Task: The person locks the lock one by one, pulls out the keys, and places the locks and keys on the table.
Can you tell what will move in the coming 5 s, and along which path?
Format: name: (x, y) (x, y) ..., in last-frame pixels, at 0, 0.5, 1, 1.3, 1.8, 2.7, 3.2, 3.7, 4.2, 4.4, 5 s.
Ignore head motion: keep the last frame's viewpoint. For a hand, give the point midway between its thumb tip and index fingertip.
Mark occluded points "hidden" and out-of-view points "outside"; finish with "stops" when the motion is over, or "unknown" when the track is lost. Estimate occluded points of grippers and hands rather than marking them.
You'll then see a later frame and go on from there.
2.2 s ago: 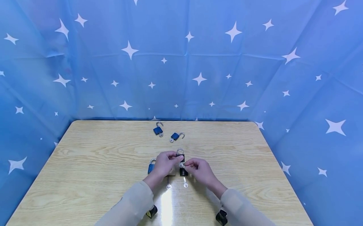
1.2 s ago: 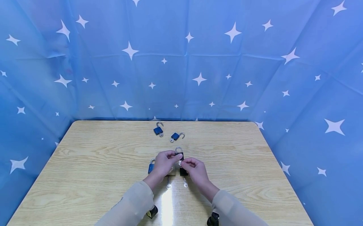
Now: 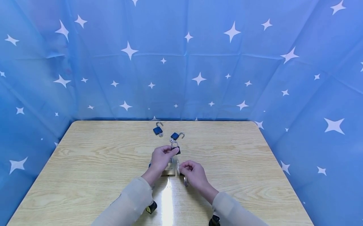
small black padlock: (176, 149) (180, 154) (189, 161) (193, 165) (195, 169) stops
small silver key: (179, 168) (187, 167) (197, 169) (199, 170) (202, 170) (201, 170) (199, 177) (196, 181) stops
left hand: (182, 149) (186, 154) (195, 162) (196, 167) (200, 164) (199, 165) (185, 160) (173, 162) (170, 161) stops
right hand: (184, 169) (192, 169) (203, 171) (206, 173) (209, 172) (209, 173) (207, 178) (204, 183) stops

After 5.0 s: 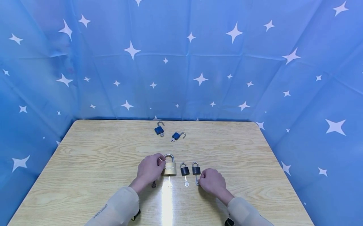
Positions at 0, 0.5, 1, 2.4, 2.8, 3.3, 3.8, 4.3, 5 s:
blue padlock: (159, 130) (159, 130) (159, 130) (159, 129) (159, 129) (159, 128) (159, 130) (158, 131) (164, 147)
silver key: (162, 135) (162, 135) (162, 135) (162, 135) (163, 134) (162, 134) (161, 136) (160, 138) (166, 155)
left hand: (170, 161) (168, 161) (165, 157) (160, 133) (162, 133) (162, 133) (162, 135) (161, 133) (168, 147)
right hand: (206, 182) (208, 181) (203, 167) (192, 156) unknown

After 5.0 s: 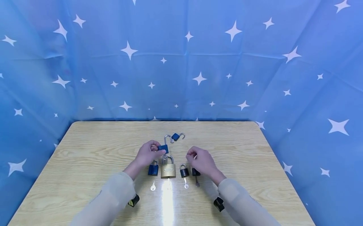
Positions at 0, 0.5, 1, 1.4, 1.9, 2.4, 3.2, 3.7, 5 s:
blue padlock: (163, 148) (173, 159) (175, 162) (174, 162) (174, 163) (176, 163) stops
silver key: (165, 157) (175, 168) (175, 171) (175, 172) (175, 172) (177, 172) stops
left hand: (167, 149) (177, 160) (179, 163) (178, 163) (178, 164) (181, 163) stops
right hand: (192, 157) (191, 149) (188, 150) (186, 151) (184, 152) stops

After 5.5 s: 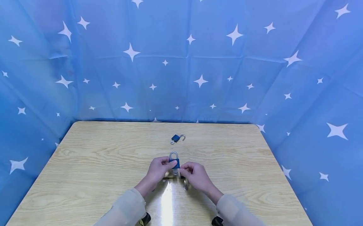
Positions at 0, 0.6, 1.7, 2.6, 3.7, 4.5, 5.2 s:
blue padlock: (175, 162) (175, 162) (174, 159) (171, 155) (193, 156) (207, 166) (209, 169)
silver key: (176, 172) (176, 172) (175, 170) (176, 177) (205, 168) (216, 167) (217, 171)
left hand: (181, 162) (180, 162) (179, 159) (177, 155) (197, 155) (211, 167) (211, 170)
right hand: (185, 171) (182, 171) (180, 172) (181, 178) (211, 171) (222, 171) (223, 173)

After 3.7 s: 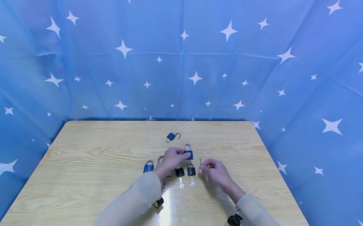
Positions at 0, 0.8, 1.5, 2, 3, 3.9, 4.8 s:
blue padlock: (188, 154) (202, 164) stops
silver key: (200, 166) (212, 165) (213, 168) (213, 169) (206, 178) (205, 180) (204, 181)
left hand: (192, 153) (207, 165) (207, 168) (207, 165) (167, 155) (158, 159) (158, 159)
right hand: (207, 168) (217, 169) (218, 170) (219, 170) (214, 180) stops

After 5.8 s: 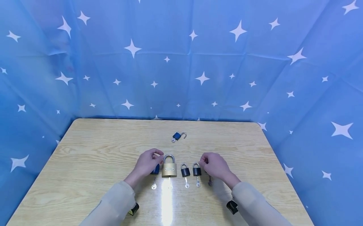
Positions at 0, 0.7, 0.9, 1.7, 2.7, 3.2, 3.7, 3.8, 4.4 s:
small blue padlock with key: (177, 136) (177, 136) (177, 136) (179, 138) (175, 139) (173, 145) (176, 152) (176, 153) (179, 155)
left hand: (167, 156) (175, 142) (178, 142) (181, 138) (180, 141) (179, 147) (182, 153) (183, 154) (187, 157)
right hand: (206, 164) (199, 163) (200, 164) (201, 165) (199, 165) (199, 165) (198, 161) (197, 160) (191, 146)

